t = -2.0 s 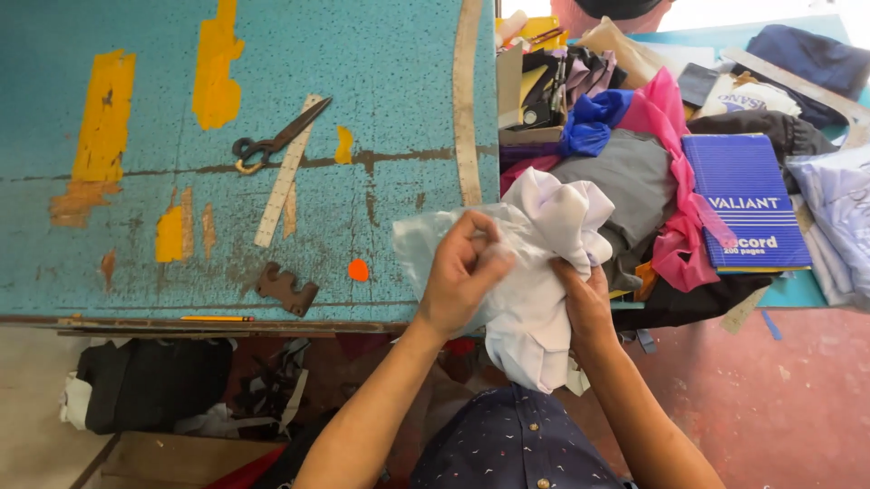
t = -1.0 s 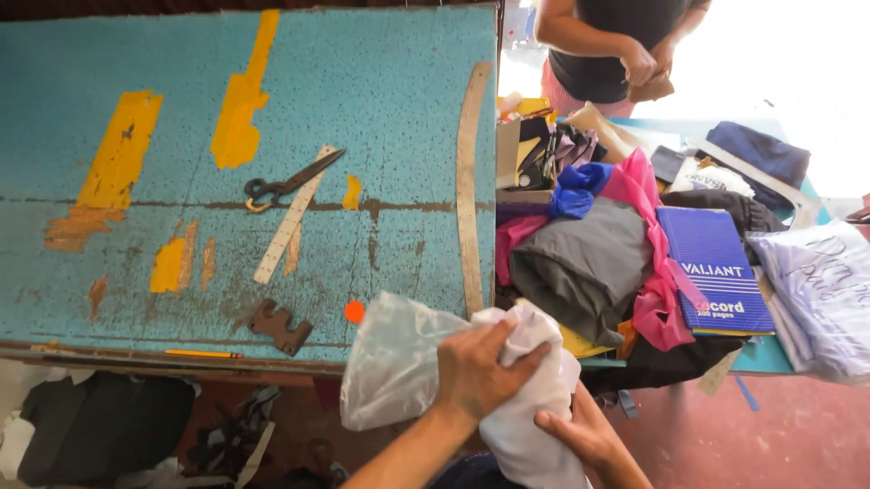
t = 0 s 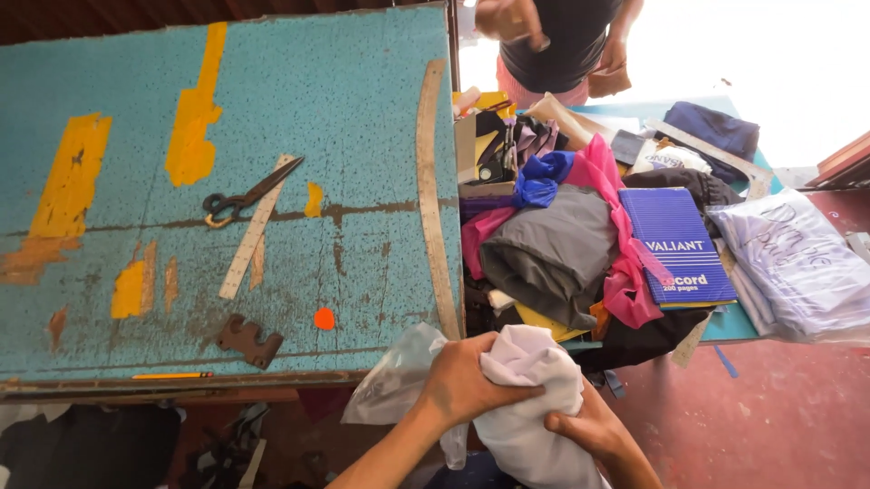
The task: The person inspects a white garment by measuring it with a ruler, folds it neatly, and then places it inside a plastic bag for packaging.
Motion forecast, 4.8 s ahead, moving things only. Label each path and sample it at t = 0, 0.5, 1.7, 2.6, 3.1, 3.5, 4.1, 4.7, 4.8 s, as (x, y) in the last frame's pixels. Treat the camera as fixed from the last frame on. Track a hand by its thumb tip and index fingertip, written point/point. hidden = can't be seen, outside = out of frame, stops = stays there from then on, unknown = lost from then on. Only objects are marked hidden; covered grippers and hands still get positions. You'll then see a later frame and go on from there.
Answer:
white garment: (533, 405) (590, 385) (527, 373) (510, 404) (518, 383) (492, 336) (514, 364) (504, 400) (501, 403)
clear plastic bag: (401, 380) (421, 371) (432, 255) (416, 278) (443, 298) (441, 297) (507, 313) (500, 379) (497, 383)
left hand: (541, 391)/(515, 366) (474, 308)/(470, 291) (538, 291)/(552, 283) (506, 320)/(516, 315) (459, 325)/(477, 320) (495, 364)/(514, 362) (469, 373)/(439, 329) (487, 406)/(477, 378) (478, 390)/(474, 369)
right hand: (545, 413)/(533, 362) (586, 402)/(583, 360) (519, 368)/(516, 300) (538, 356)/(535, 308) (524, 335)/(522, 307) (499, 354)/(503, 324) (503, 374)/(513, 345) (530, 400)/(526, 399) (539, 406)/(546, 413)

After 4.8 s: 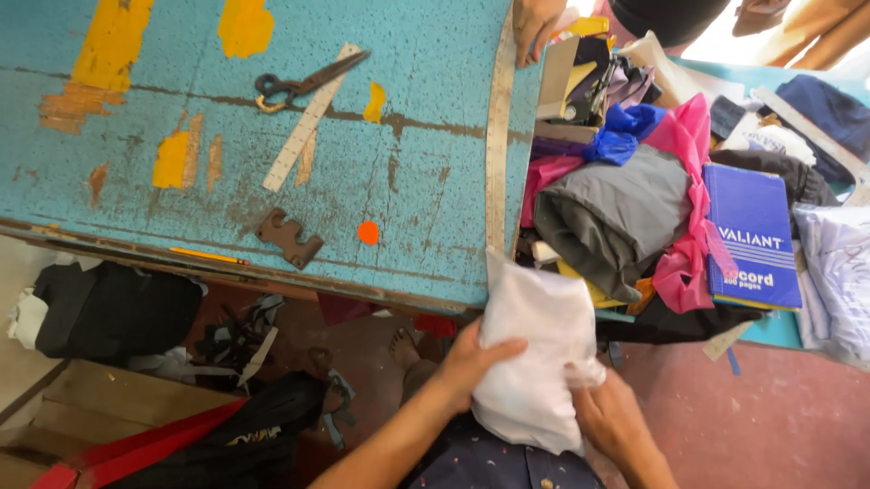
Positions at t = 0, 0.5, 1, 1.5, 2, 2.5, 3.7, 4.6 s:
white garment: (536, 360) (546, 400) (534, 404) (519, 395) (514, 398) (521, 388) (522, 379) (509, 398)
clear plastic bag: (536, 340) (551, 357) (551, 364) (546, 367) (541, 388) (524, 344) (527, 329) (498, 361)
left hand: (524, 345)/(516, 321) (520, 335)/(529, 343) (522, 370)/(519, 365) (483, 363)/(482, 366) (465, 380)/(469, 369) (477, 352)/(484, 351) (490, 347)/(498, 342) (464, 377)/(471, 365)
right hand: (572, 370)/(574, 377) (580, 373)/(585, 366) (575, 379)/(575, 369) (576, 400)/(585, 370) (565, 408)/(567, 402) (571, 382)/(563, 372) (570, 361)/(566, 359) (552, 408)/(561, 401)

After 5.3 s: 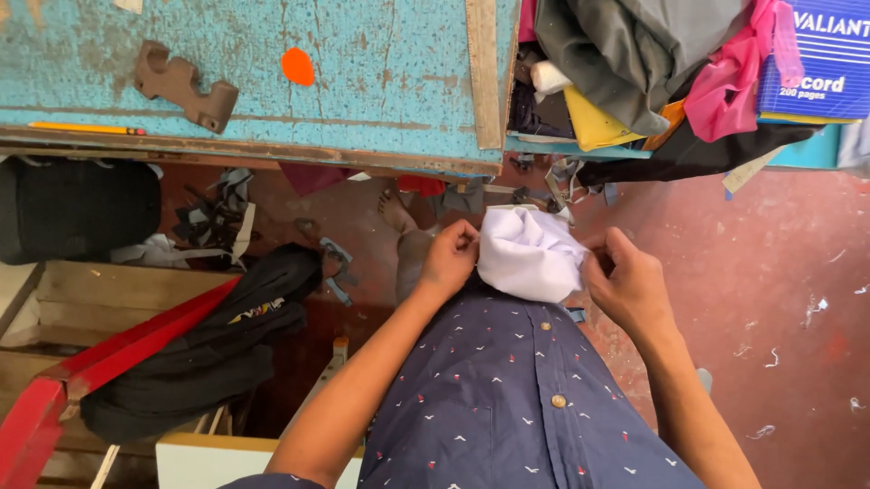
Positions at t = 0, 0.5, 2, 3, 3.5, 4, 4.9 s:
white garment: (527, 254) (522, 252) (498, 242) (513, 234) (517, 233) (524, 224) (520, 225)
clear plastic bag: (538, 228) (528, 221) (499, 210) (540, 203) (530, 226) (542, 220) (528, 227)
left hand: (476, 243)/(478, 243) (470, 244)/(475, 236) (453, 224)/(457, 218) (511, 251)/(486, 211) (507, 241)/(480, 200) (528, 240)/(491, 218) (501, 240)/(483, 228)
right hand: (587, 260)/(586, 251) (581, 266)/(582, 254) (534, 210)/(527, 208) (544, 217)/(537, 216) (564, 210)/(561, 208) (536, 231)/(533, 230) (570, 210)/(567, 208)

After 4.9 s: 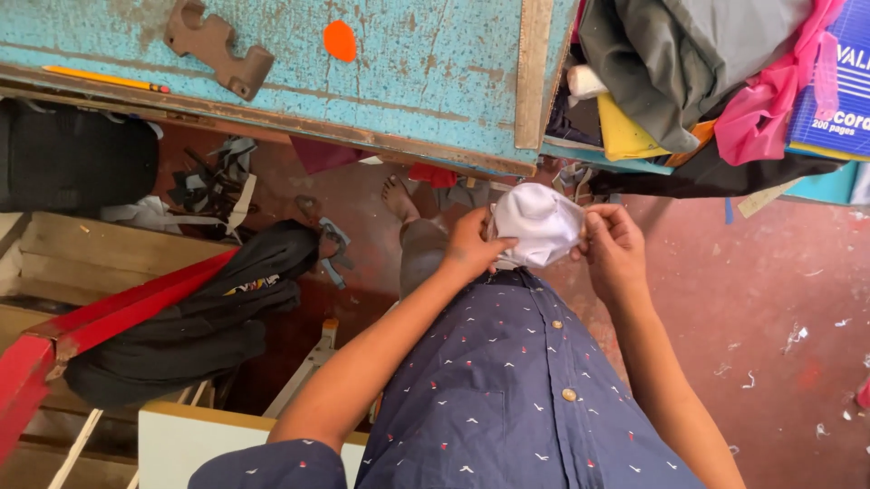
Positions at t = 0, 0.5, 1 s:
white garment: (536, 225) (545, 217) (604, 263)
clear plastic bag: (544, 228) (552, 222) (616, 266)
left hand: (514, 238)/(496, 224) (517, 271)/(520, 190) (564, 246)/(592, 233)
right hand: (589, 216)/(586, 213) (593, 225)/(590, 222) (658, 258)/(657, 249)

